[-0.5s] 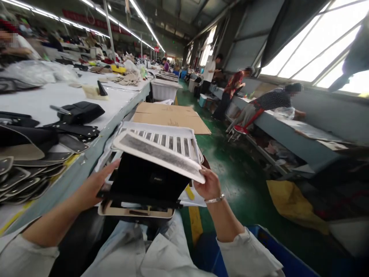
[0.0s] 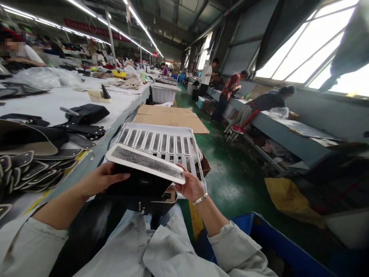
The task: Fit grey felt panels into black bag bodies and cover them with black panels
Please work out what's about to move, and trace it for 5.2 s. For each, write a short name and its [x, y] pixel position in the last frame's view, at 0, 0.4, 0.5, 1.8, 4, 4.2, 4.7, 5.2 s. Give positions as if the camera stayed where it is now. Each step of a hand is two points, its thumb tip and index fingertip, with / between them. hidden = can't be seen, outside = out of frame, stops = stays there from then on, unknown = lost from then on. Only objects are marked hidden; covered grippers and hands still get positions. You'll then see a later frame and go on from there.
black bag body: [141, 191] [138, 186] [139, 188] [146, 202] hidden hidden [136, 202] [142, 196]
grey felt panel with white border: [146, 163] [145, 158] [145, 158] [145, 183] hidden hidden [138, 193] [141, 188]
left hand: [128, 170]/[133, 164] [135, 166]/[132, 158] unknown
right hand: [184, 171]/[178, 166] [166, 186]/[167, 160] [160, 184]/[165, 158] [168, 195]/[161, 173] unknown

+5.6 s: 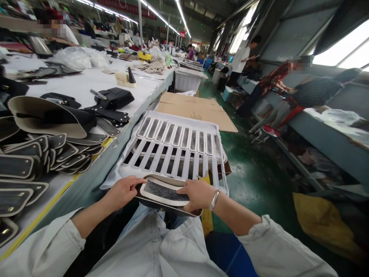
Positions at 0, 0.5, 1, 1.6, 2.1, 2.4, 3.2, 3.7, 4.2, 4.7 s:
black bag body: [166, 203] [159, 200] [165, 204] [166, 201] [168, 195] [168, 194] [177, 199] [172, 197] [170, 194] [171, 190]
grey felt panel with white border: [165, 192] [162, 193] [168, 198] [169, 198] [169, 198] [169, 196] [176, 197] [174, 198] [171, 197] [172, 193]
left hand: [133, 189]/[146, 183] [165, 222]/[176, 204] [172, 221]/[187, 200] [167, 212]/[183, 206] [167, 212]/[186, 201] [169, 214]/[185, 198] [191, 185]/[186, 188] [189, 189]/[190, 191] [184, 222]/[198, 212] [184, 203]/[197, 202]
right hand: [183, 210]/[177, 194] [180, 211]/[178, 191] [200, 214]/[197, 200] [195, 198]/[191, 193] [202, 198]/[200, 194] [201, 197]/[201, 195] [200, 196]/[199, 193] [204, 209]/[201, 199] [204, 207]/[198, 196] [206, 197]/[201, 198]

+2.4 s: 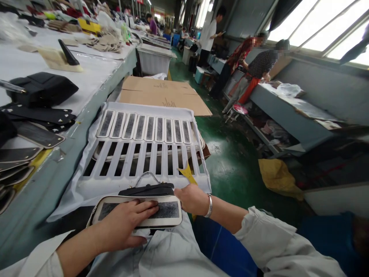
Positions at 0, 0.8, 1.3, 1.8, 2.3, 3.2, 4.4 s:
black bag body: [137, 209] [150, 211] [143, 211] [139, 209] [139, 205] [135, 218] [134, 219]
grey felt panel with white border: [138, 212] [149, 209] [145, 212] [139, 214] [140, 209] [135, 213] [134, 215]
left hand: [140, 235]/[158, 208] [164, 190]/[159, 194] [162, 196]/[165, 196] [159, 239]/[174, 222] [158, 216]/[172, 209] [150, 228]/[172, 227] [155, 229]/[168, 226]
right hand: [177, 200]/[178, 197] [177, 198]/[176, 194] [183, 211]/[179, 200] [182, 210]/[175, 198] [183, 200]/[177, 202] [175, 224]/[184, 232] [168, 235]/[168, 240]

